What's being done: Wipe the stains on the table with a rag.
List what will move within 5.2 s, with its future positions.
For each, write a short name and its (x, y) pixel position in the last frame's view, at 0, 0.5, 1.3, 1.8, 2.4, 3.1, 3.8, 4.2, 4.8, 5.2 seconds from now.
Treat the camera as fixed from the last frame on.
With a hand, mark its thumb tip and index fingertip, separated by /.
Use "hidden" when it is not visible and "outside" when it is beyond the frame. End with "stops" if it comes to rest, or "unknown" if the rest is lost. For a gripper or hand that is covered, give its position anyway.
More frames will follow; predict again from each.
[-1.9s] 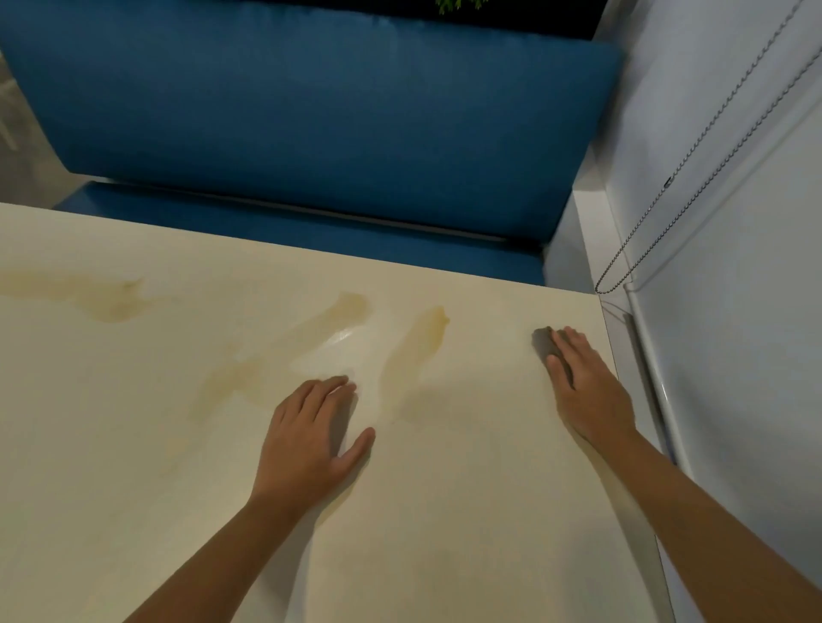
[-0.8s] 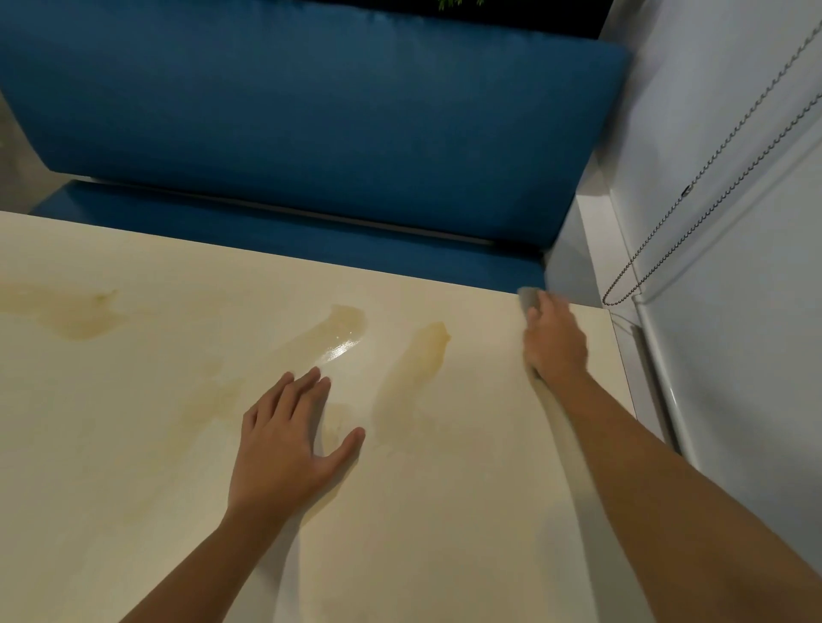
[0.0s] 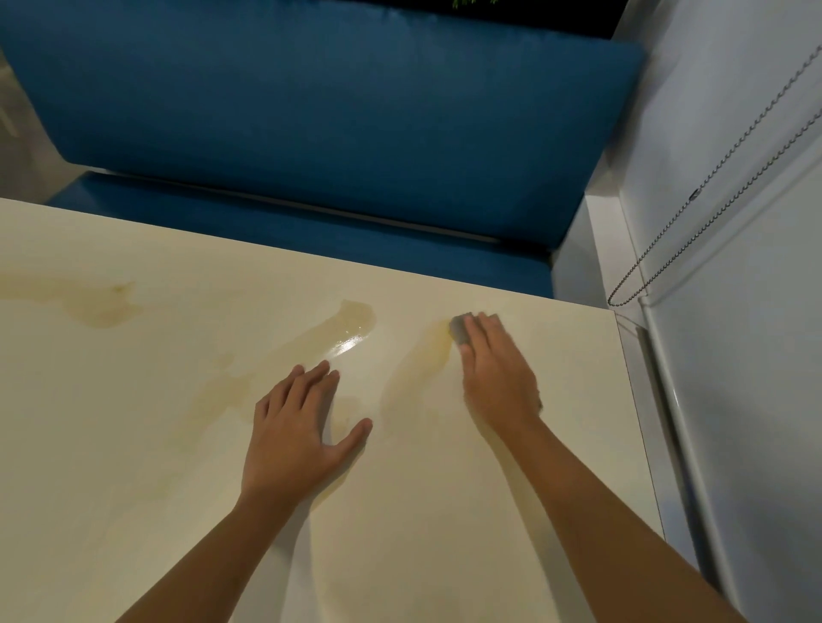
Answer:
small gray rag: (461, 329) (534, 320) (489, 306) (500, 321) (485, 342) (524, 368) (511, 385) (511, 423) (475, 409) (490, 491)
right hand: (468, 340)/(473, 309) (536, 334)/(543, 307) (492, 317)/(499, 291) (509, 331)/(507, 305) (494, 353)/(486, 325) (533, 383)/(536, 353) (512, 404)/(520, 377) (539, 457)/(520, 410) (472, 423)/(469, 393) (497, 519)/(483, 478)

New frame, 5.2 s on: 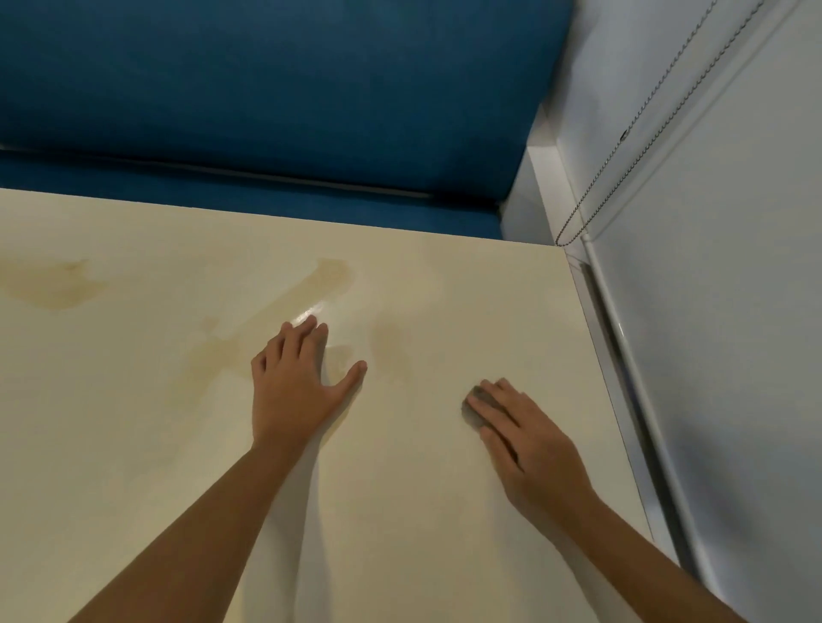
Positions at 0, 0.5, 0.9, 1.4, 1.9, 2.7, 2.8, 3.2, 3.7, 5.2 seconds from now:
small gray rag: (477, 406) (414, 433) (430, 431) (483, 492) (513, 579) outside outside outside (310, 616) (270, 589)
left hand: (360, 364)/(325, 334) (332, 411)/(312, 365) (330, 446)/(309, 392) (329, 448)/(311, 390) (308, 487)/(307, 414) (303, 513)/(304, 420) (304, 513)/(304, 420) (218, 526)/(217, 450) (170, 546)/(175, 458) (173, 540)/(177, 458)
right hand: (485, 426)/(469, 397) (423, 456)/(412, 423) (427, 454)/(437, 426) (471, 513)/(486, 479) (509, 604)/(512, 553) outside outside outside outside/(316, 597) outside/(271, 566)

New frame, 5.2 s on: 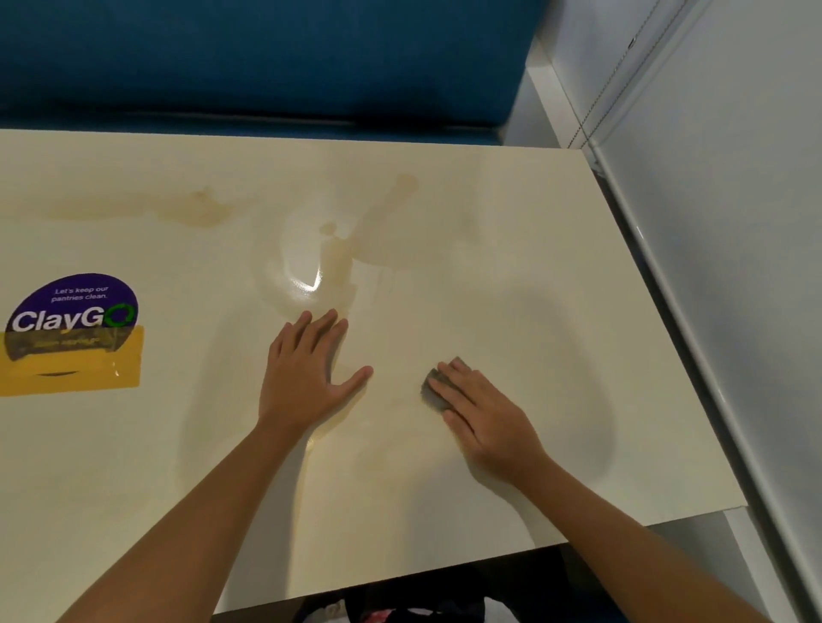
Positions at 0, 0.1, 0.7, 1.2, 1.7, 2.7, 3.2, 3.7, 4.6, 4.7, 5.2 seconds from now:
small gray rag: (437, 389) (460, 360) (439, 327) (406, 270) (480, 239) (401, 239) (451, 196) (473, 186) (481, 164) (461, 156) (413, 183)
left hand: (367, 366)/(340, 324) (367, 366)/(340, 325) (362, 353)/(338, 324) (327, 286)/(286, 260) (328, 283)/(288, 255) (328, 283)/(289, 258) (317, 252)/(290, 235) (327, 238)/(306, 221) stops
right hand: (447, 406)/(431, 379) (469, 374)/(458, 347) (450, 341)/(436, 320) (414, 279)/(409, 259) (481, 253)/(484, 237) (411, 251)/(401, 231) (456, 203)/(458, 193) (476, 193)/(478, 173) (484, 168)/(488, 154) (463, 163)/(468, 146) (419, 192)/(408, 173)

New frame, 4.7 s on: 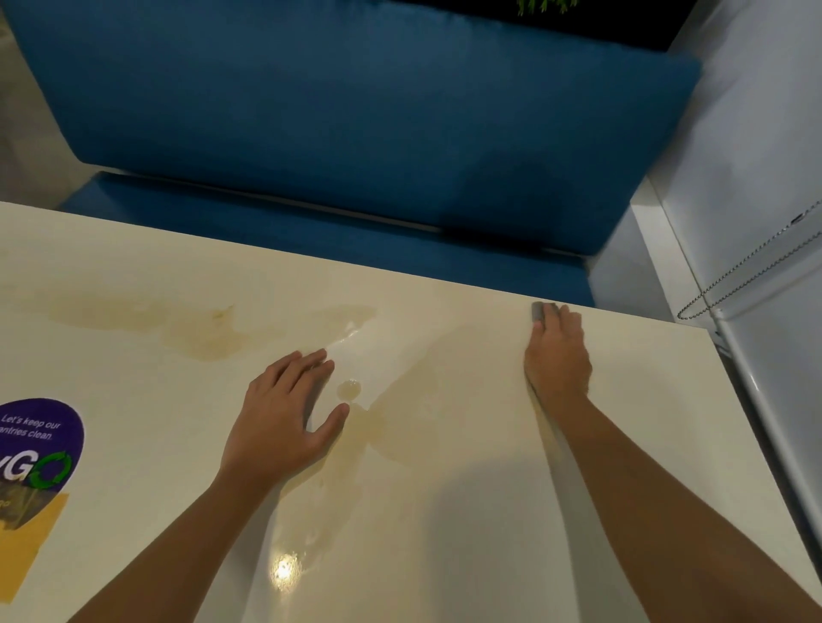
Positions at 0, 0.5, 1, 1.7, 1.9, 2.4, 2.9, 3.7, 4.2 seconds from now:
small gray rag: (541, 313) (472, 341) (439, 296) (427, 292) (403, 345) (399, 347) (467, 395) (369, 425) (415, 447)
left hand: (344, 404)/(329, 367) (344, 403)/(329, 365) (345, 401)/(330, 363) (346, 398)/(330, 360) (347, 399)/(330, 360) (342, 402)/(331, 362) (279, 447)/(278, 407) (258, 467)/(258, 409) (259, 467)/(260, 409)
right hand: (542, 325)/(552, 302) (478, 357)/(469, 327) (440, 306)/(445, 280) (433, 303)/(436, 276) (411, 360)/(403, 327) (403, 366)/(404, 330) (458, 415)/(478, 390) (362, 459)/(377, 422) (402, 472)/(424, 440)

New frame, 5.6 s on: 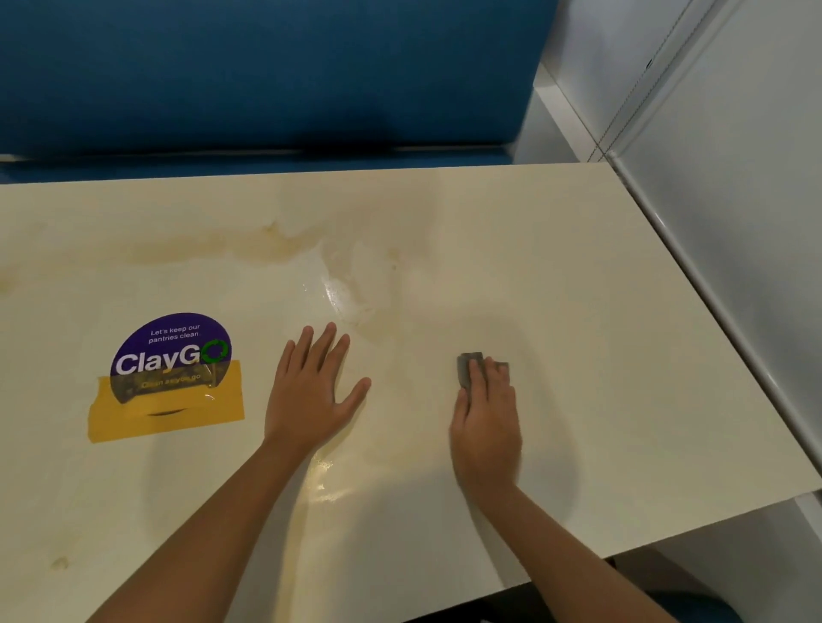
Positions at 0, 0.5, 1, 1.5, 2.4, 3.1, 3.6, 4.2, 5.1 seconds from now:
small gray rag: (471, 369) (498, 384) (508, 408) (491, 473) (448, 428) (424, 402) (391, 445) (387, 385) (397, 287)
left hand: (367, 372)/(342, 339) (366, 376)/(339, 337) (350, 399)/(331, 356) (341, 417)/(325, 365) (275, 417)/(268, 373) (254, 411)/(252, 371) (255, 412)/(252, 372) (256, 411)/(253, 376) (255, 323)/(230, 291)
right hand: (467, 390)/(473, 365) (518, 398)/(499, 369) (509, 425)/(515, 398) (492, 495)/(492, 452) (444, 446)/(454, 409) (422, 422)/(434, 394) (392, 466)/(396, 426) (391, 404)/(395, 374) (395, 299)/(403, 272)

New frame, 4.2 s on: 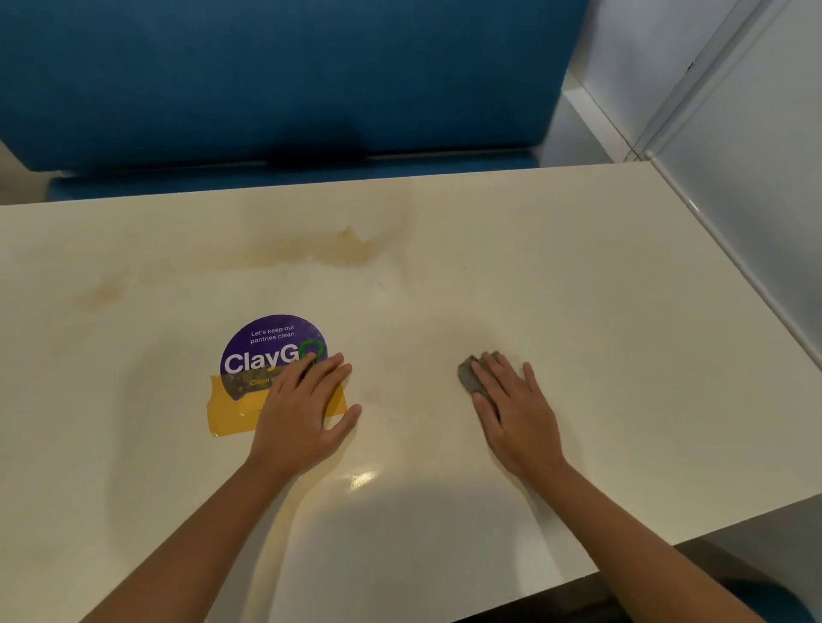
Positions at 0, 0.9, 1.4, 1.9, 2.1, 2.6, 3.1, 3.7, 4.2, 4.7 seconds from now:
small gray rag: (471, 375) (469, 283) (458, 292) (417, 303) (467, 272) (417, 269) (432, 234) (471, 217) (425, 234) (413, 205)
left hand: (357, 401)/(344, 370) (346, 319)/(312, 291) (345, 319)/(313, 291) (345, 319)/(313, 292) (347, 317)/(314, 292) (348, 314)/(315, 290) (347, 314)/(316, 291) (336, 276)/(295, 254) (338, 271)/(295, 259) (336, 270)/(296, 261)
right hand: (480, 392)/(476, 365) (469, 295)/(473, 268) (467, 301)/(457, 279) (430, 315)/(418, 298) (474, 280)/(468, 259) (430, 277)/(420, 261) (436, 246)/(442, 214) (473, 231)/(480, 206) (436, 241)/(422, 221) (417, 211)/(416, 191)

